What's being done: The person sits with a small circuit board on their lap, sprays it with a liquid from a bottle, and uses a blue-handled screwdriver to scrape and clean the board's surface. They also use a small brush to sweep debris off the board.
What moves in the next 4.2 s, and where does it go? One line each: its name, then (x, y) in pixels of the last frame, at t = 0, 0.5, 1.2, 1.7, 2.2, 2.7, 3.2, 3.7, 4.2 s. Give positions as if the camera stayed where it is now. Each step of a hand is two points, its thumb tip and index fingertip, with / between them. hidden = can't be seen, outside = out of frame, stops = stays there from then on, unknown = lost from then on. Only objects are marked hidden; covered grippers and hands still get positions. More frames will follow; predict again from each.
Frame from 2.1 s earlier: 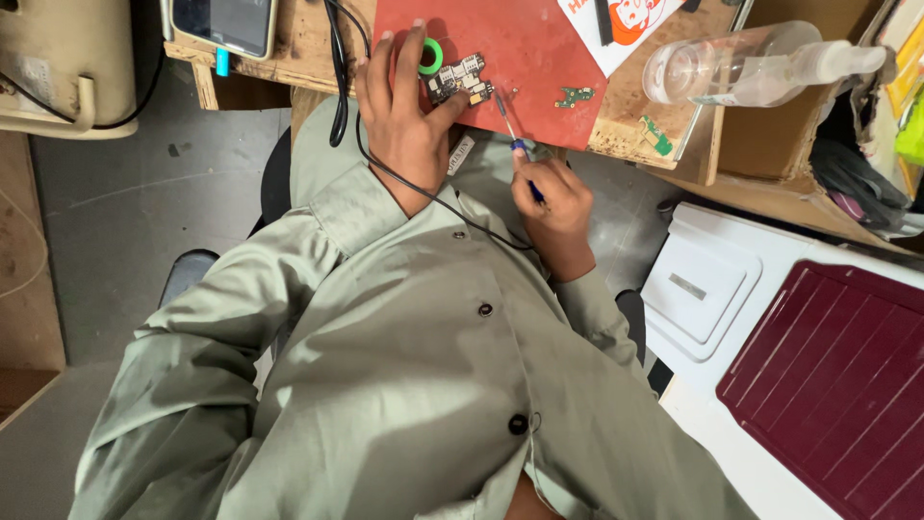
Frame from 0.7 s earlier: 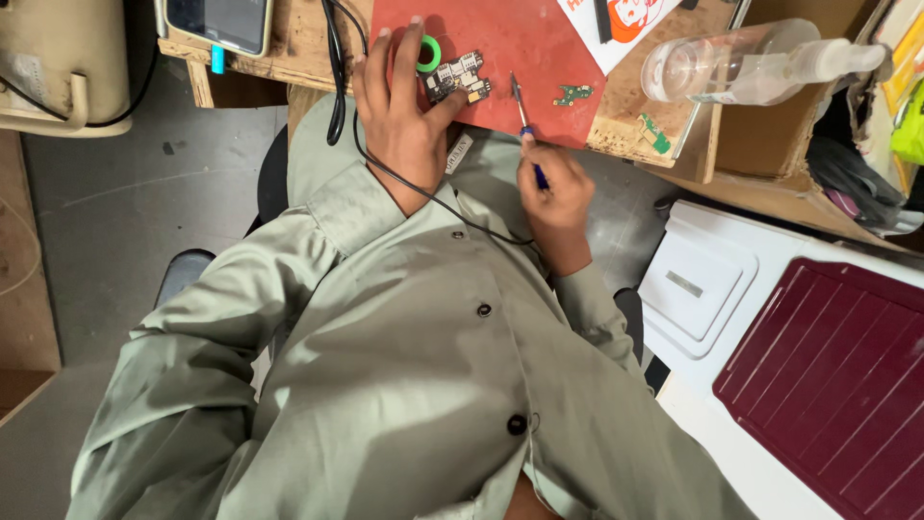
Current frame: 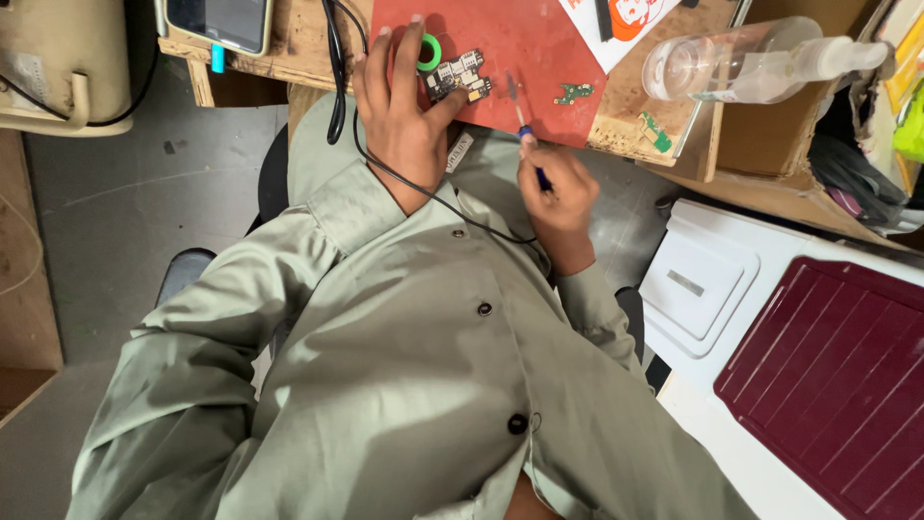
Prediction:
blue-handled soldering iron: (525, 134) (520, 136) (594, 130) (627, 129) (631, 121) (585, 129) (547, 149) (543, 145) (540, 143)
left hand: (452, 112)/(462, 98) (451, 110)/(462, 97) (451, 108)/(462, 92) (465, 108)/(435, 38) (428, 82)/(420, 31) (416, 71)/(411, 33) (450, 111)/(434, 77) stops
right hand: (524, 154)/(528, 153) (521, 155)/(527, 153) (580, 153)/(586, 147) (608, 157)/(612, 119) (590, 148)/(612, 122) (569, 152)/(579, 123) (545, 170)/(542, 163) (538, 166)/(536, 158) (536, 165)/(534, 157)

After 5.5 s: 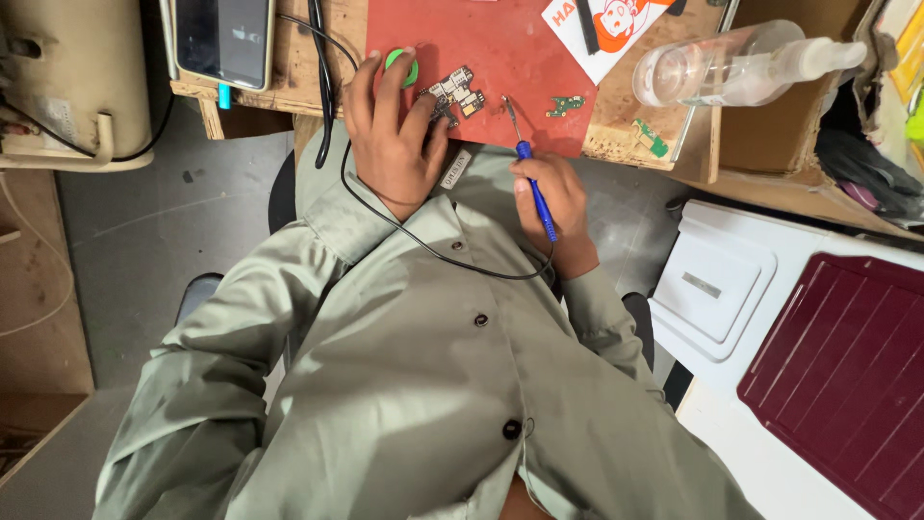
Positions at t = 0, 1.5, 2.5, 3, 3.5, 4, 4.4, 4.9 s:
blue-handled soldering iron: (524, 153) (512, 160) (505, 159) (507, 156) (532, 140) (547, 135) (553, 93) (521, 11)
left hand: (443, 125)/(428, 97) (443, 125)/(430, 99) (441, 125)/(430, 97) (442, 124)/(430, 97) (439, 125)/(429, 97) (461, 141)/(430, 95) (452, 141)/(434, 97) (449, 137)/(429, 86)
right hand: (523, 179)/(520, 169) (511, 187)/(510, 173) (502, 186)/(499, 173) (502, 185)/(499, 171) (522, 168)/(520, 150) (535, 162)/(535, 140) (549, 137)/(541, 89) (656, 65)/(715, 31)

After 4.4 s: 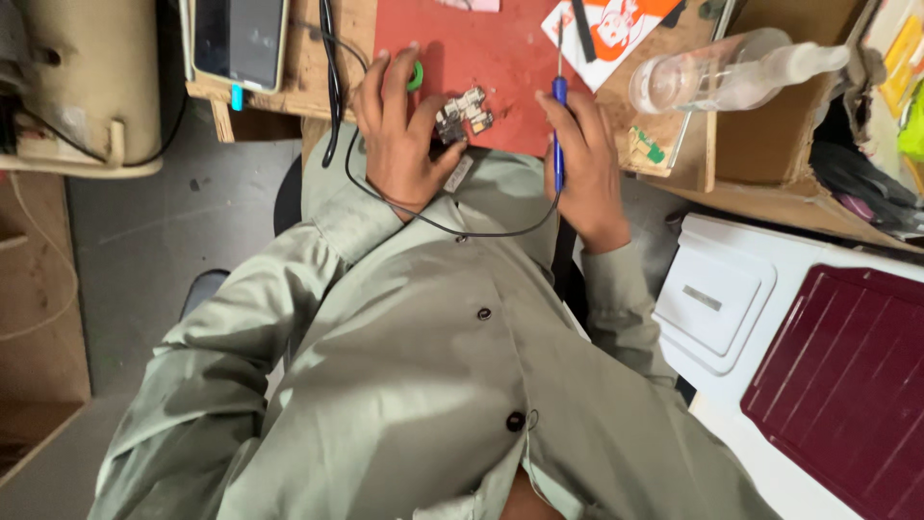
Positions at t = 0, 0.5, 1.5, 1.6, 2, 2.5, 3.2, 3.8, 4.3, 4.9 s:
blue-handled soldering iron: (559, 97) (506, 29) stops
clear spray bottle: (726, 75) (726, 75) (538, 210) (537, 206) (534, 208) (535, 220) (703, 102) (726, 49) stops
small black brush: (580, 20) (580, 20) (580, 20) (580, 20) (580, 20) (580, 20) (580, 20) (580, 20) outside (494, 103)
small circuit board with metal shields: (462, 114) (459, 105) (466, 101) (467, 103) (467, 103) (465, 101) (449, 95) stops
left hand: (460, 144)/(444, 101) (457, 139)/(440, 90) (466, 136)/(441, 87) (466, 138)/(442, 87) (469, 138)/(443, 87) (468, 135)/(441, 85) (455, 126)/(424, 79) (462, 126)/(436, 90) (452, 127)/(444, 108) (454, 126)/(441, 108)
right hand: (554, 140)/(547, 94) (657, 72)/(713, 38) (501, 182)/(525, 115) (502, 178)/(528, 109) (498, 187)/(528, 115) (500, 193)/(533, 127) (676, 85)/(813, 65) (676, 87)/(733, 75) outside (522, 120)/(529, 119)

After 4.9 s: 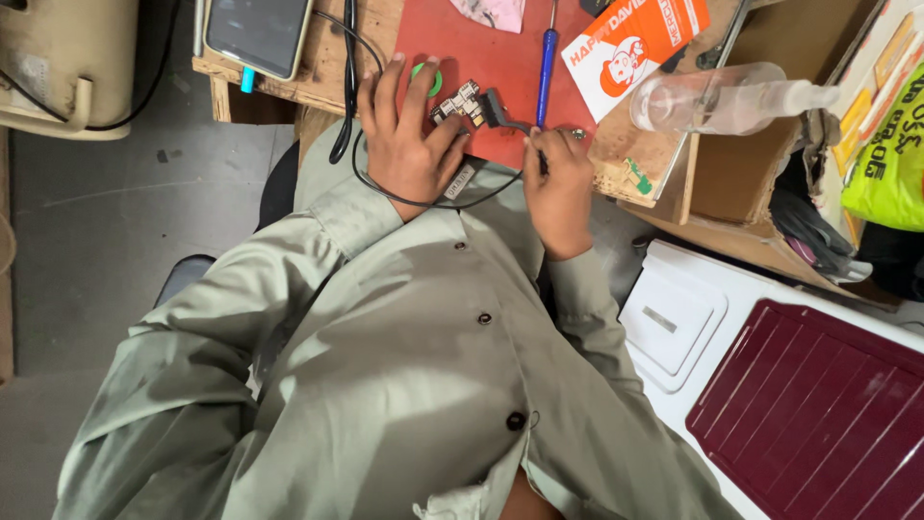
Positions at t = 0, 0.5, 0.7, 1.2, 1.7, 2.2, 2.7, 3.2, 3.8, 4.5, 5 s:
small black brush: (520, 126) (527, 146) (514, 129) (514, 142) (517, 159) (507, 145) (515, 144) (518, 140) (516, 139) (534, 164) (516, 150)
right hand: (531, 143)/(537, 142) (532, 154)/(534, 153) (523, 147)/(524, 145) (522, 155)/(523, 152) (523, 171)/(525, 165) (518, 163)/(519, 161) (522, 162)/(524, 157) (524, 159)/(527, 153) (522, 158)/(525, 160) (545, 176)/(553, 175) (529, 162)/(535, 167)

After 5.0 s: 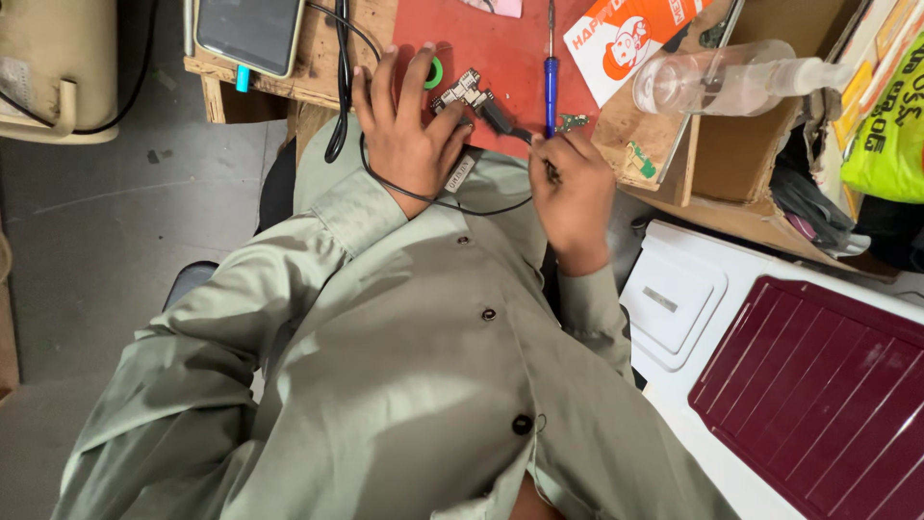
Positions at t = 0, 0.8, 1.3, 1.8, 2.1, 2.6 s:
small black brush: (521, 134) (562, 130) (609, 39) outside stops
left hand: (461, 133)/(454, 113) (461, 129)/(455, 110) (463, 129)/(457, 109) (463, 128)/(458, 112) (464, 127)/(459, 112) (454, 152)/(450, 91)
right hand: (534, 147)/(541, 152) (576, 145)/(585, 142) (617, 61)/(626, 50) (629, 88)/(648, 64) (627, 123)/(637, 104) (648, 123)/(662, 106)

